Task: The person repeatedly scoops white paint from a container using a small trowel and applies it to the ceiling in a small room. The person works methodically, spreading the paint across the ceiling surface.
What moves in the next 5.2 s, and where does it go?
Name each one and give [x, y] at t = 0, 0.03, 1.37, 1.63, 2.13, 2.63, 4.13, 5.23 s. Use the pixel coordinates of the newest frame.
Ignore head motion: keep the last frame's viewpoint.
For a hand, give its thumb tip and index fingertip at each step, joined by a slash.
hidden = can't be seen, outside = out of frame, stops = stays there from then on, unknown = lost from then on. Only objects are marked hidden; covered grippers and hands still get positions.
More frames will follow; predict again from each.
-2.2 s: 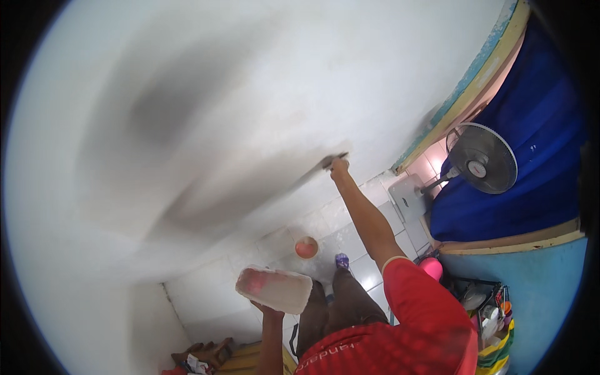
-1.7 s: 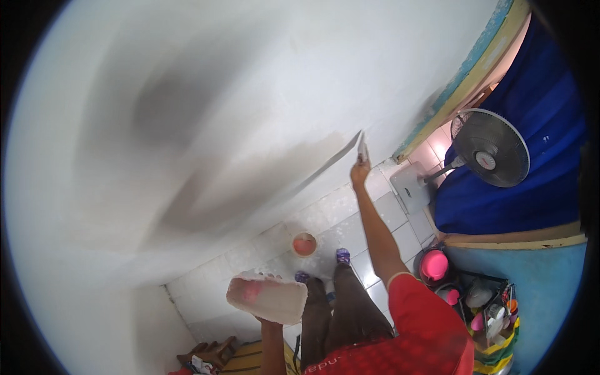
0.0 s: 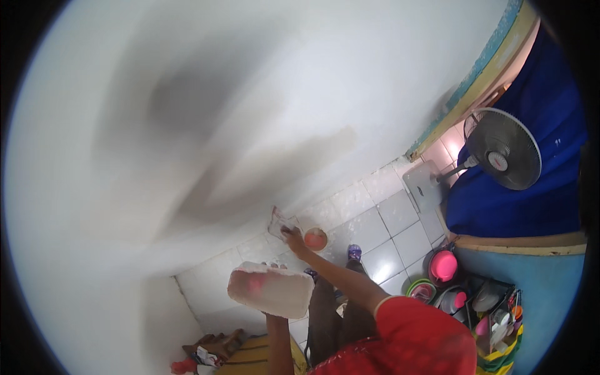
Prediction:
paint-coated rectangular plastic container: [271, 291] [273, 289] [293, 243] [299, 238] [309, 244] [297, 261] [245, 289] [262, 280]
flat paint-smeared red scraper: [282, 224] [286, 226] [328, 257] [331, 246] [365, 219] [347, 176] [302, 184] [348, 144]
left hand: [248, 288]/[262, 266] [250, 287]/[264, 265] [288, 243]/[277, 230] [283, 240]/[277, 222] [303, 230]/[298, 225] [262, 261]/[272, 244] [223, 288]/[237, 269] [240, 278]/[252, 261]
right hand: [280, 225]/[282, 221] [287, 229]/[287, 225] [335, 265]/[306, 234] [333, 257]/[314, 223] [368, 217]/[352, 207] [351, 174]/[347, 172] [299, 188]/[302, 182] [351, 137]/[346, 134]

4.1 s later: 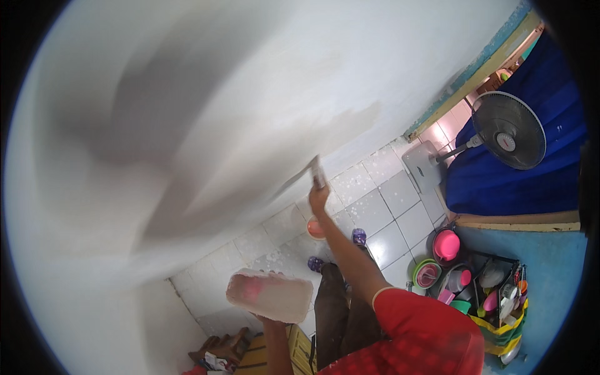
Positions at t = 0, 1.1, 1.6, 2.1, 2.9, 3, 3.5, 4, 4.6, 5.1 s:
paint-coated rectangular plastic container: [270, 296] [290, 284] [310, 291] [312, 304] [318, 294] [318, 294] [318, 297] [320, 300] [320, 304] [325, 304]
flat paint-smeared red scraper: [318, 172] [364, 127] [420, 104] [332, 182] [393, 148] [381, 144] [406, 131] [323, 180] [327, 193] [400, 119]
left hand: [245, 298]/[257, 275] [265, 286]/[276, 264] [289, 296]/[298, 272] [290, 307]/[299, 283] [296, 301]/[303, 277] [297, 300]/[305, 276] [297, 299]/[307, 275] [298, 302]/[308, 277] [301, 304]/[310, 281] [306, 305]/[316, 282]
right hand: [315, 177]/[317, 170] [368, 119]/[362, 117] [418, 111]/[416, 109] [335, 183]/[331, 177] [393, 145]/[388, 138] [376, 140]/[373, 134] [406, 137]/[403, 133] [329, 183]/[328, 172] [328, 196]/[325, 195] [405, 127]/[399, 123]

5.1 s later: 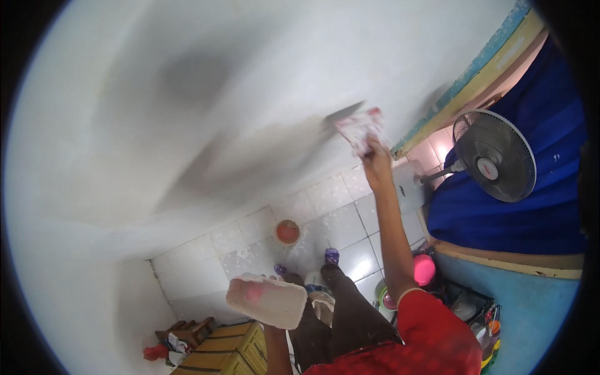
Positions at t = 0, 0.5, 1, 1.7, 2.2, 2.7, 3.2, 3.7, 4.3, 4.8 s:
paint-coated rectangular plastic container: [266, 301] [267, 285] [247, 286] [259, 282] [269, 277] [281, 283] [273, 277] [260, 278] [216, 291] [221, 279]
flat paint-smeared red scraper: [363, 131] [346, 264] [270, 313] [296, 278] [329, 269] [364, 164] [337, 118] [406, 110] [320, 152] [349, 175]
left hand: [248, 298]/[261, 279] [235, 284]/[248, 260] [227, 292]/[228, 249] [248, 281]/[246, 261] [258, 263]/[256, 254] [257, 279]/[255, 259] [242, 276]/[245, 261] [223, 279]/[237, 260] [191, 290]/[202, 273] [195, 274]/[208, 259]
right hand: [366, 140]/[363, 135] [345, 278]/[347, 255] [286, 318]/[249, 314] [306, 289]/[283, 257] [336, 275]/[319, 247] [371, 160]/[364, 153] [338, 106]/[333, 103] [402, 113]/[402, 109] [320, 154]/[322, 145] [352, 175]/[347, 170]

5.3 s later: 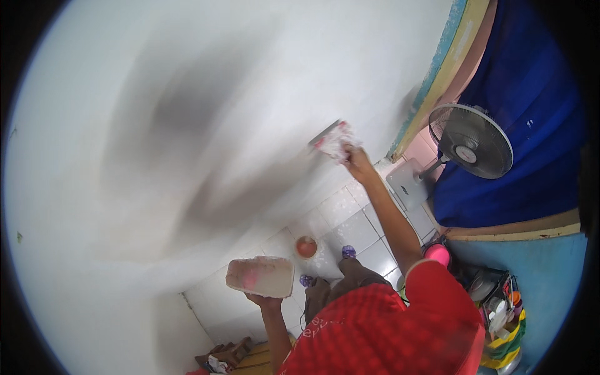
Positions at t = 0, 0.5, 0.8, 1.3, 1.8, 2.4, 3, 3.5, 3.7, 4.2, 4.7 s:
paint-coated rectangular plastic container: [261, 277] [260, 297] [246, 295] [259, 286] [255, 292] [264, 288] [284, 263] [278, 263] [277, 263] [279, 262] [276, 269]
flat paint-smeared red scraper: [337, 142] [325, 160] [298, 209] [317, 155] [353, 146] [331, 194] [345, 189] [299, 267] [301, 268] [294, 273] [297, 265]
left hand: [244, 278]/[251, 263] [242, 297]/[250, 282] [229, 295]/[237, 277] [242, 286]/[250, 268] [239, 298]/[248, 282] [247, 290]/[254, 272] [253, 270]/[260, 247] [264, 263]/[263, 234] [255, 260]/[256, 239] [246, 287]/[258, 244] [243, 300]/[249, 250]
right hand: [338, 154]/[336, 147] [323, 165]/[332, 154] [298, 212]/[298, 207] [319, 155]/[316, 154] [339, 157]/[344, 149] [331, 195]/[329, 196] [352, 192]/[347, 186] [308, 270]/[287, 266] [307, 271]/[291, 268] [302, 271]/[283, 262] [304, 268]/[291, 260]

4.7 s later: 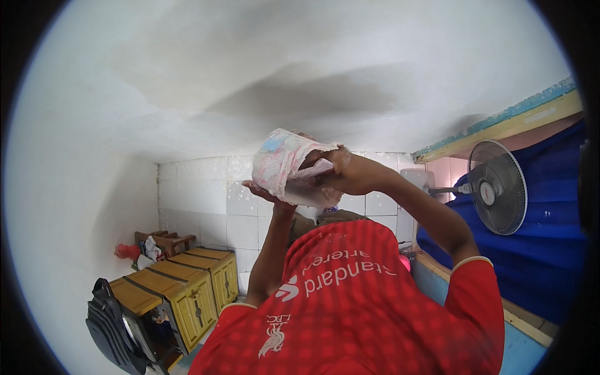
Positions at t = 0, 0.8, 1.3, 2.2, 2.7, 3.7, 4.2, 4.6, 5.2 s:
paint-coated rectangular plastic container: [291, 168] [294, 161] [295, 153] [284, 184] [280, 172] [261, 179] [262, 185] [262, 188] [251, 191]
flat paint-smeared red scraper: [312, 175] [319, 177] [341, 174] [394, 118] [426, 119] [375, 134] [393, 110] [424, 130] [389, 121]
left hand: [237, 181]/[275, 135] [243, 166]/[269, 137] [259, 149]/[274, 134] [245, 173]/[265, 162] [250, 160]/[263, 148] [231, 165]/[251, 154] [232, 175]/[252, 161] [233, 175]/[255, 161] [223, 181]/[243, 166]
right hand: [319, 183]/[309, 168] [324, 185]/[314, 162] [346, 173]/[334, 162] [398, 111]/[394, 106] [423, 121]/[423, 116] [377, 137]/[377, 132] [398, 105]/[394, 102] [423, 128]/[426, 127] [378, 119]/[386, 121]

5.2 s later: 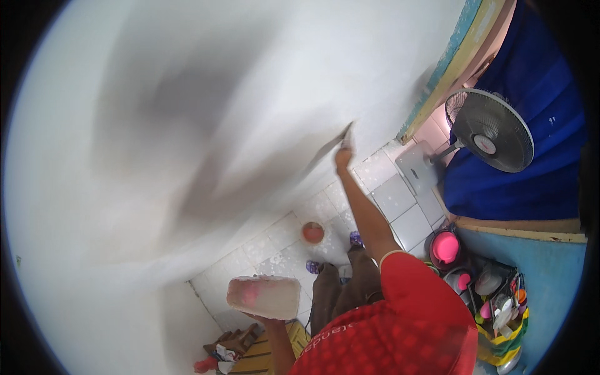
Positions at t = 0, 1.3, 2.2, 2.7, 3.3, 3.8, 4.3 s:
paint-coated rectangular plastic container: [264, 297] [270, 305] [274, 293] [281, 284] [275, 283] [284, 273] [299, 281]
flat paint-smeared red scraper: [348, 138] [294, 318] [291, 314] [308, 295] [301, 292] [332, 222] [357, 152]
left hand: [237, 303]/[245, 282] [242, 340]/[242, 280] [244, 327]/[240, 289] [240, 312]/[249, 273] [240, 303]/[249, 269] [243, 288]/[248, 261] [262, 290]/[271, 267]
right hand: [337, 145]/[345, 139] [295, 324]/[279, 318] [300, 319]/[277, 308] [317, 298]/[291, 280] [306, 303]/[294, 279] [341, 221]/[331, 219] [355, 157]/[352, 152]

